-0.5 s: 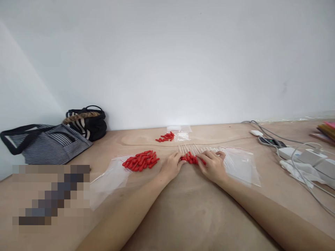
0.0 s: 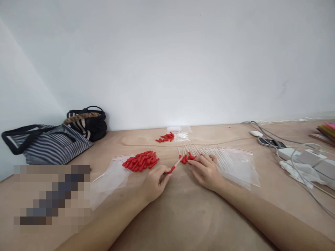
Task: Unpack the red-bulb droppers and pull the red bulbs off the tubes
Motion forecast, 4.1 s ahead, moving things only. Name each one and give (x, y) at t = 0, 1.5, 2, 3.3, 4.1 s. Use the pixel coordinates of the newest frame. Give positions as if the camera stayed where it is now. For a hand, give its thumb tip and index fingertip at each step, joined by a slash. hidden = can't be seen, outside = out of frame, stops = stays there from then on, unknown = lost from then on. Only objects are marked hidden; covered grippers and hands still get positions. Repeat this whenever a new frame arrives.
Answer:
red dropper bulb: (172, 169) (170, 175) (131, 159) hidden hidden
clear dropper tube: (178, 161) (180, 178) (184, 168) hidden hidden
left hand: (170, 173)/(172, 174) (169, 175)/(173, 176) (135, 158)/(134, 154) (180, 162)/(181, 160) (168, 164)/(170, 161)
right hand: (191, 169)/(188, 163) (183, 179)/(180, 179) (188, 172)/(182, 170) (203, 155)/(200, 154) (193, 163)/(192, 160)

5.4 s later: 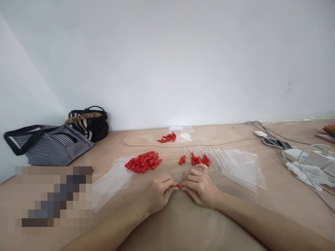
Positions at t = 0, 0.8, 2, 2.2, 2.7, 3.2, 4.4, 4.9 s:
red dropper bulb: (176, 186) (131, 163) hidden hidden hidden hidden hidden hidden
clear dropper tube: (184, 186) (189, 166) hidden hidden hidden hidden hidden hidden
red dropper bulb: (181, 161) (181, 161) (180, 159) (172, 161) (172, 183) (173, 185) (128, 161) hidden
clear dropper tube: hidden hidden hidden (178, 155) (180, 183) (180, 185) (217, 153) hidden
left hand: (176, 186)/(178, 190) (138, 160)/(138, 157) (180, 160)/(182, 159) (171, 164)/(172, 161) (171, 184)/(176, 182) (171, 184)/(173, 189) (131, 162)/(129, 159) (152, 152)/(153, 152)
right hand: (183, 187)/(182, 188) (193, 169)/(188, 168) (197, 164)/(194, 163) (194, 167)/(191, 163) (179, 183)/(178, 183) (181, 185)/(183, 188) (216, 153)/(214, 153) (205, 158)/(203, 158)

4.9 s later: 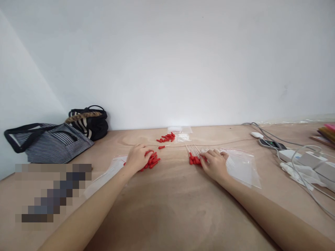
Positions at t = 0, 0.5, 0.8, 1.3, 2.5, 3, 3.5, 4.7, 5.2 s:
red dropper bulb: (161, 147) (167, 149) (169, 179) (170, 181) (126, 163) hidden hidden hidden hidden
clear dropper tube: (171, 146) (177, 147) (177, 179) (179, 182) (214, 153) hidden hidden hidden hidden
red dropper bulb: hidden hidden hidden hidden hidden hidden (189, 161) (173, 159) (175, 184)
clear dropper tube: hidden hidden hidden hidden hidden hidden hidden (174, 150) (182, 184)
left hand: (151, 151)/(152, 151) (164, 154)/(164, 154) (167, 180)/(167, 183) (170, 181)/(169, 188) (134, 163)/(133, 161) (167, 173)/(170, 173) (190, 152)/(191, 154) (171, 161)/(171, 157) (170, 185)/(174, 184)
right hand: (203, 157)/(200, 157) (193, 167)/(190, 166) (178, 184)/(175, 179) (179, 183)/(181, 187) (214, 151)/(213, 151) (211, 152)/(210, 151) (193, 174)/(188, 174) (192, 170)/(189, 171) (178, 186)/(176, 183)

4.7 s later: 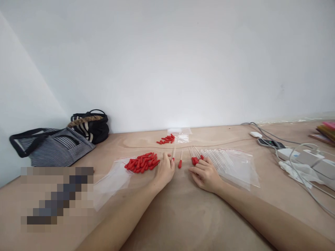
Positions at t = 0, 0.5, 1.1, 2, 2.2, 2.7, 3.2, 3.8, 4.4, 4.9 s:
red dropper bulb: (173, 160) (175, 185) (169, 180) hidden hidden hidden hidden hidden hidden hidden
clear dropper tube: (174, 151) (181, 185) (183, 182) (212, 153) hidden hidden hidden hidden hidden hidden
red dropper bulb: (180, 164) (180, 164) (180, 164) (180, 164) (181, 165) (172, 166) (165, 181) (162, 180) (150, 158) hidden
clear dropper tube: (182, 155) (182, 155) (182, 155) (182, 155) (182, 155) (181, 158) (173, 182) (174, 183) (209, 151) (209, 153)
left hand: (171, 162)/(171, 158) (170, 186)/(174, 184) (167, 180)/(169, 182) (171, 171)/(173, 169) (185, 167)/(186, 165) (172, 170)/(175, 168) (167, 183)/(171, 183) (163, 180)/(164, 185) (154, 160)/(155, 159) (163, 176)/(165, 178)
right hand: (192, 171)/(189, 171) (178, 186)/(176, 184) (185, 181)/(182, 181) (212, 153)/(211, 155) (212, 152)/(211, 153) (191, 169)/(187, 163) (175, 183)/(174, 183) (180, 183)/(178, 185) (210, 152)/(206, 151) (210, 154)/(208, 156)

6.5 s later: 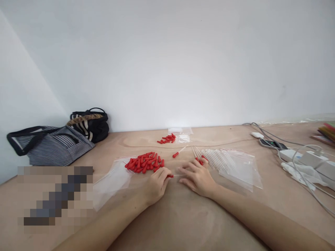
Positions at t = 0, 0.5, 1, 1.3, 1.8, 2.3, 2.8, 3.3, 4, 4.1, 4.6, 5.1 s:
red dropper bulb: (170, 176) (172, 181) (174, 182) (166, 174) (140, 160) hidden hidden hidden hidden hidden hidden hidden
clear dropper tube: (180, 176) (179, 181) (181, 182) (188, 170) (216, 154) hidden hidden hidden hidden hidden hidden hidden
red dropper bulb: (175, 155) (175, 155) (175, 155) (175, 155) (175, 155) (176, 156) (172, 164) (171, 179) (156, 162) (151, 158) (147, 160) hidden
clear dropper tube: (182, 149) (182, 149) (182, 149) (182, 149) (182, 149) (182, 150) (182, 160) (178, 179) (198, 160) (208, 156) (218, 154) hidden
left hand: (169, 176)/(173, 178) (172, 180)/(173, 183) (173, 181)/(173, 184) (163, 173)/(168, 170) (144, 158)/(143, 158) (175, 159)/(175, 158) (173, 164)/(172, 165) (172, 178)/(172, 182) (157, 165)/(161, 162) (153, 160)/(156, 158) (153, 159)/(151, 158) (168, 176)/(169, 178)
right hand: (181, 178)/(179, 170) (181, 180)/(182, 184) (183, 182)/(184, 186) (191, 170)/(188, 173) (218, 156)/(216, 158) (205, 159)/(204, 160) (192, 169)/(190, 163) (182, 178)/(181, 180) (201, 161)/(199, 163) (207, 157)/(206, 159) (219, 153)/(218, 155) (197, 160)/(202, 163)

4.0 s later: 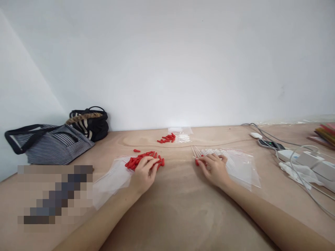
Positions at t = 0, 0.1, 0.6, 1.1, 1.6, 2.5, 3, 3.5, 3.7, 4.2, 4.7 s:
red dropper bulb: (158, 161) (153, 157) (149, 158) hidden hidden hidden hidden hidden hidden hidden hidden
clear dropper tube: (199, 160) (208, 156) (218, 153) hidden hidden hidden hidden hidden hidden hidden hidden
red dropper bulb: hidden hidden (197, 162) (194, 161) (194, 160) (170, 175) (175, 181) (149, 158) (139, 160) hidden hidden
clear dropper tube: hidden hidden (194, 152) (192, 152) (192, 151) (178, 169) (181, 181) (202, 157) (216, 152) hidden hidden
left hand: (157, 164)/(161, 161) (154, 159)/(157, 157) (153, 158)/(152, 158) (168, 175)/(169, 177) (167, 174)/(168, 176) (177, 176)/(175, 181) (175, 181)/(173, 186) (151, 162)/(154, 159) (143, 159)/(143, 157) (146, 161)/(144, 159) (150, 164)/(146, 160)
right hand: (201, 161)/(199, 163) (207, 156)/(206, 159) (219, 153)/(217, 155) (197, 159)/(202, 162) (193, 161)/(198, 163) (186, 175)/(182, 168) (186, 179)/(186, 181) (204, 160)/(199, 157) (216, 154)/(213, 152) (215, 154)/(215, 156) (196, 165)/(191, 165)

